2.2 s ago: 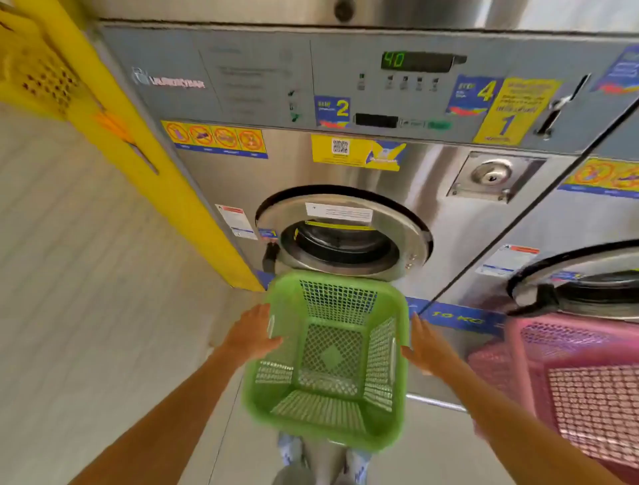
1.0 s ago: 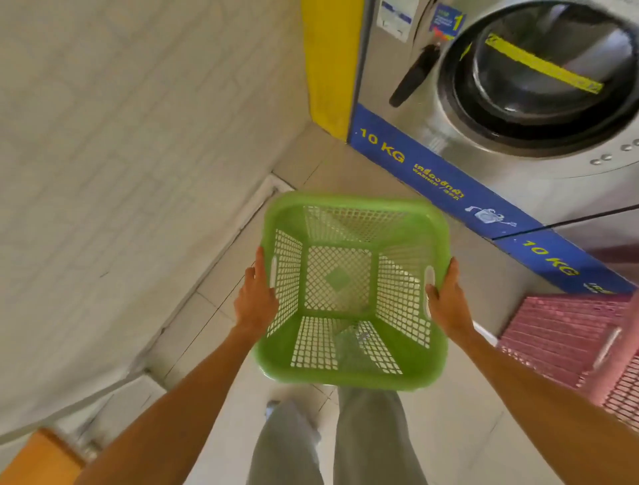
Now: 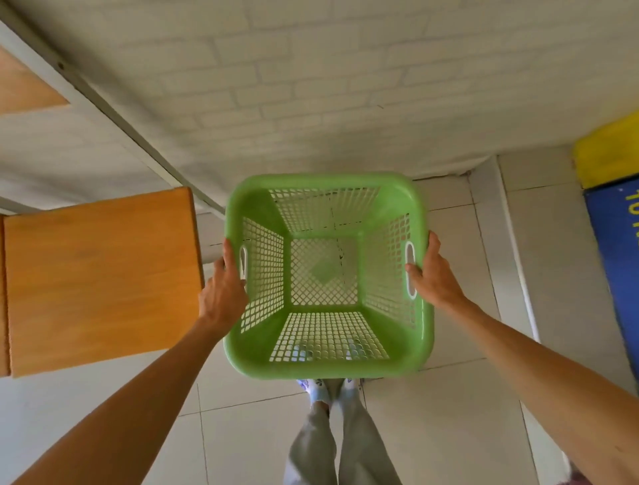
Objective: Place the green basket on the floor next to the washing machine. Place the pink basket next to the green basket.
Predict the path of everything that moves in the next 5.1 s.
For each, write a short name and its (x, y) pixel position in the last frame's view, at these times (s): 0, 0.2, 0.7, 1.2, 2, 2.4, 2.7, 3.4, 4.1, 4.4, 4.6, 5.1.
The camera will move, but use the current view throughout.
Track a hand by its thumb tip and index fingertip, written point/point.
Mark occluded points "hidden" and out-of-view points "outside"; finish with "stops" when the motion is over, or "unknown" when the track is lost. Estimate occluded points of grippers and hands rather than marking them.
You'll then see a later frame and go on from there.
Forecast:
green plastic laundry basket: (329, 276) (319, 268) (311, 259) (312, 253) (273, 244) stops
left hand: (244, 287)/(227, 240) (236, 278)/(219, 237) (221, 273)/(206, 235) (220, 270)/(203, 236) (219, 253)/(172, 204) outside unknown
right hand: (409, 264)/(425, 232) (392, 252)/(403, 226) (373, 238)/(383, 212) (368, 228)/(381, 198) (466, 202)/(502, 153) outside unknown

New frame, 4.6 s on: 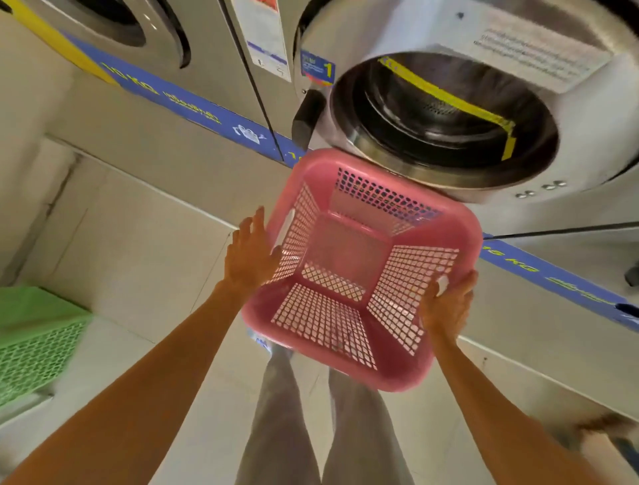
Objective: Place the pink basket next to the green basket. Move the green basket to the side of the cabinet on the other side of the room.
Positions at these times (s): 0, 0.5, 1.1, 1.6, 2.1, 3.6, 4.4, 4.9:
pink plastic laundry basket: (361, 270) (350, 282) (233, 313) (95, 309) (2, 253) outside outside outside
left hand: (282, 246)/(257, 210) (256, 263)/(228, 234) (73, 387)/(35, 377) outside outside outside outside outside
right hand: (439, 277)/(475, 274) (431, 284)/(460, 268) (255, 265)/(269, 232) (55, 247)/(57, 209) outside outside outside outside

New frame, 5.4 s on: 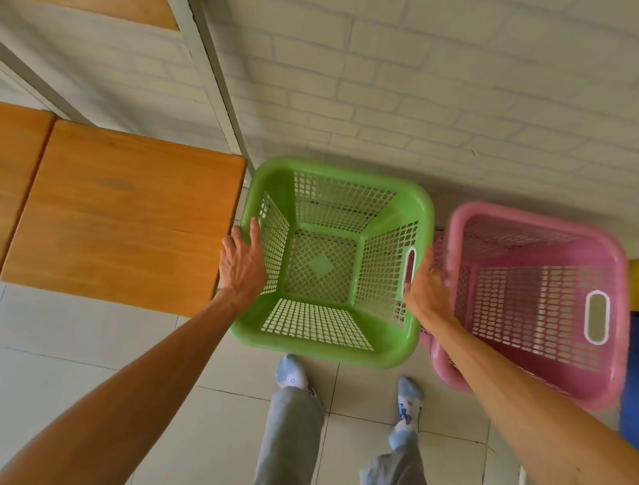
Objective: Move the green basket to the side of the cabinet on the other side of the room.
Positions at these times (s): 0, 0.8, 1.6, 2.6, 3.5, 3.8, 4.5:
green plastic laundry basket: (332, 262) (366, 320) hidden hidden hidden hidden outside
left hand: (251, 266)/(248, 221) (142, 351)/(118, 225) unknown
right hand: (412, 285)/(431, 246) (576, 298)/(613, 255) unknown

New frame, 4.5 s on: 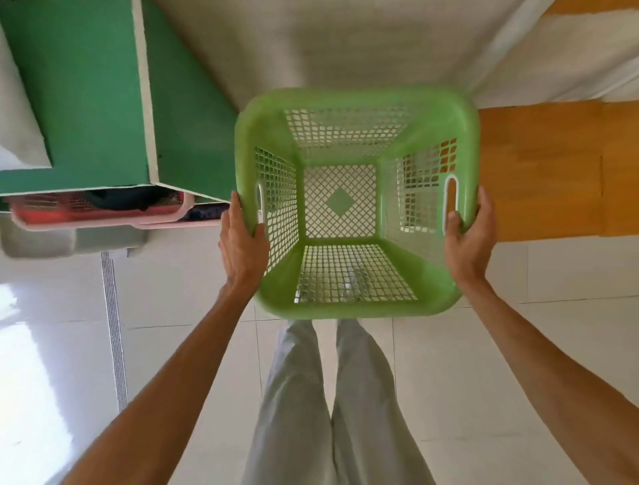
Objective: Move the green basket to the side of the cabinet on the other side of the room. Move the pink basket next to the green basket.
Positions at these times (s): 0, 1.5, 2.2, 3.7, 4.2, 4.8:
green plastic laundry basket: (354, 202) (343, 181) (355, 183) stops
left hand: (256, 228)/(231, 195) (293, 195)/(271, 173) (307, 167)/(230, 109) outside outside outside
right hand: (455, 213)/(482, 192) (413, 192)/(423, 168) (477, 129)/(484, 108) outside outside outside

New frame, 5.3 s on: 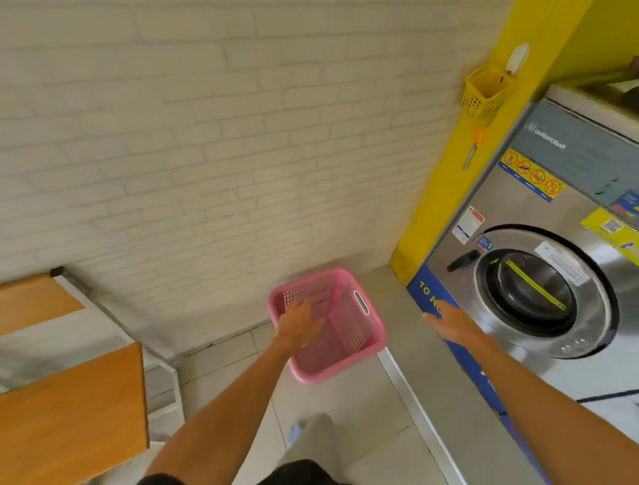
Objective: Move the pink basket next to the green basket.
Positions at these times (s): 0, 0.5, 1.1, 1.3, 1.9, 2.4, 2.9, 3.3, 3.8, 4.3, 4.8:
pink plastic laundry basket: (329, 324) (329, 324) (329, 324) (330, 340) (329, 341) (264, 345) (134, 458) outside outside outside outside
left hand: (326, 315)/(318, 295) (311, 299)/(301, 292) (304, 336)/(286, 324) (294, 335)/(279, 318) (285, 338)/(262, 329) (201, 400)/(156, 403) outside unknown
right hand: (423, 313)/(439, 301) (382, 285)/(390, 272) (364, 305)/(368, 295) (362, 305)/(363, 293) (365, 286)/(361, 275) (299, 264)/(285, 239) (151, 340)/(122, 307) outside outside outside outside

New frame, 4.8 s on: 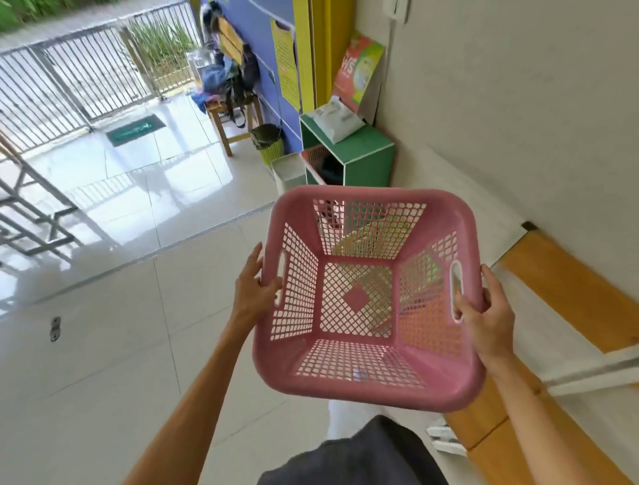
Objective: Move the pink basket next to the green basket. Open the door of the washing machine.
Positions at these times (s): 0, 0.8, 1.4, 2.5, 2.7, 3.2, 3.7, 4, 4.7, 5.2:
pink plastic laundry basket: (369, 297) (393, 208) (386, 201) (385, 257) (385, 257) (378, 259) (378, 259) (378, 259) hidden hidden
left hand: (281, 281)/(259, 243) (342, 170)/(347, 153) (354, 164)/(367, 148) (362, 227)/(364, 223) (361, 229)/(367, 222) (370, 218)/(385, 212) (417, 195)/(445, 190) (451, 212)/(485, 210) outside unknown
right hand: (458, 296)/(479, 263) (452, 244)/(486, 228) (419, 250)/(435, 249) (410, 292)/(415, 295) (406, 292)/(413, 295) (412, 246)/(410, 260) (449, 234)/(463, 258) (500, 278)/(518, 311) outside unknown

